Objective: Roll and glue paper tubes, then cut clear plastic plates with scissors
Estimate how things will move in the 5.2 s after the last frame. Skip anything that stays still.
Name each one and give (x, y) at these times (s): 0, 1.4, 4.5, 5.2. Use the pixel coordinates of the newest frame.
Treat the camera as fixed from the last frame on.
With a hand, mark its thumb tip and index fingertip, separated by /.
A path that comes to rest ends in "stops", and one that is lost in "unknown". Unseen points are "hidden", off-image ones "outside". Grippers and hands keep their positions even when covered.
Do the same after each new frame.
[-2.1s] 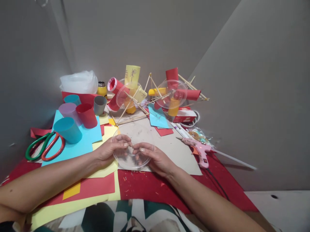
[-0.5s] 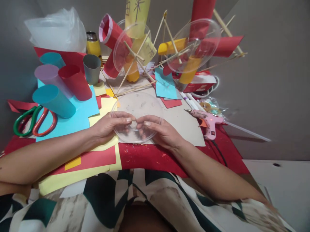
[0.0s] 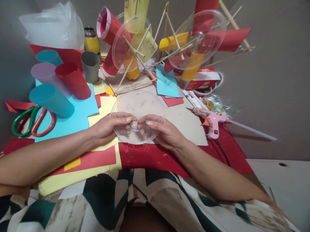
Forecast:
clear round plastic plate: (137, 119) (127, 112) (143, 114) (146, 119)
left hand: (137, 121)/(136, 121) (127, 111)/(130, 110) unknown
right hand: (145, 123)/(139, 123) (151, 111)/(149, 105) (155, 107)/(150, 102) (160, 104)/(156, 101)

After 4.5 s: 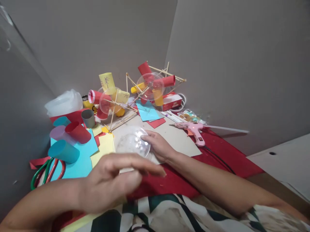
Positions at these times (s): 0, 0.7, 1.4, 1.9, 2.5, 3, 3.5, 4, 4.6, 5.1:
pink hot glue gun: (195, 130) (195, 130) (195, 130) (195, 130) (195, 130) (195, 130) (195, 130) (195, 130) (194, 128) (193, 140)
right hand: (139, 137)/(136, 133) (141, 133)/(139, 131) (137, 141)/(137, 138) (138, 140)/(136, 138) (138, 138)/(139, 138) (168, 152)/(159, 148) unknown

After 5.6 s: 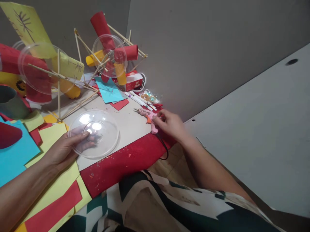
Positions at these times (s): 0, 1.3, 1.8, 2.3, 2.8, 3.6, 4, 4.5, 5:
pink hot glue gun: (151, 117) (148, 120) (148, 120) (152, 119) (149, 111) (144, 107) (142, 94) (131, 102) (133, 108)
left hand: (92, 134)/(94, 127) (76, 128)/(66, 118) (95, 148)/(101, 131) (101, 144)/(108, 145) (103, 145)/(109, 148) (102, 143)/(109, 148) (102, 144)/(108, 148) (103, 144)/(100, 157) (100, 145)/(101, 148)

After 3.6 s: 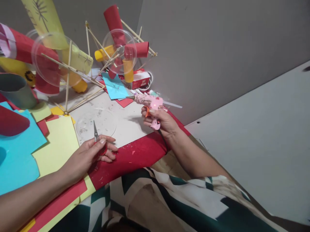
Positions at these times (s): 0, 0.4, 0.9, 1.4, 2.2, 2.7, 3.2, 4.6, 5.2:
clear round plastic plate: (96, 124) (96, 124) (96, 124) (96, 124) (96, 124) (96, 124) (101, 127) (98, 129) (97, 131)
pink hot glue gun: (153, 104) (150, 92) (137, 100) (140, 106) stops
small red-handled scissors: (98, 142) (97, 142) (98, 142) (98, 141) (102, 139) (110, 139) (118, 110) (102, 113) (104, 114)
left hand: (109, 138)/(115, 143) (109, 138)/(114, 143) (110, 139)/(105, 151) (107, 139)/(107, 142) (108, 141)/(106, 125) (104, 139)/(103, 122) (88, 128)/(85, 121) (95, 126)/(95, 124) (95, 128)/(95, 126)
right hand: (149, 110)/(144, 108) (145, 92)/(147, 98) (136, 90)/(136, 105) (134, 111)/(135, 115) (103, 134)/(107, 140) (107, 141)/(100, 142) (111, 108)/(113, 113) (92, 115)/(99, 120) (89, 122)/(99, 124)

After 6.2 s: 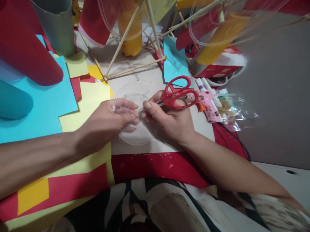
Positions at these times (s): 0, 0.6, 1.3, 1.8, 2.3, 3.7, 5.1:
small red-handled scissors: (170, 98) (166, 107) (163, 99) (160, 117) (161, 101) (173, 102) (163, 102)
right hand: (142, 102)/(147, 111) (141, 110)/(145, 117) (136, 106)/(145, 115) (137, 119)/(144, 125) (136, 107)/(144, 118) (151, 101)/(152, 111) (141, 104)/(146, 115)

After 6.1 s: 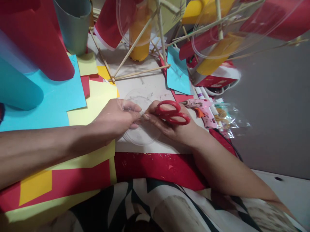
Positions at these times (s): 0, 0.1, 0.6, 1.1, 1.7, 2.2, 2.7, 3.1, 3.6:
small red-handled scissors: (164, 113) (164, 112) (167, 103) (164, 108) (166, 109) (162, 113) (169, 108) (166, 116) (174, 112)
right hand: (143, 116)/(149, 120) (144, 114)/(149, 120) (146, 104)/(150, 116) (144, 112)/(149, 118) (145, 109)/(149, 117) (145, 115)/(148, 120) (147, 107)/(153, 118) (148, 111)/(149, 119) (153, 106)/(154, 116)

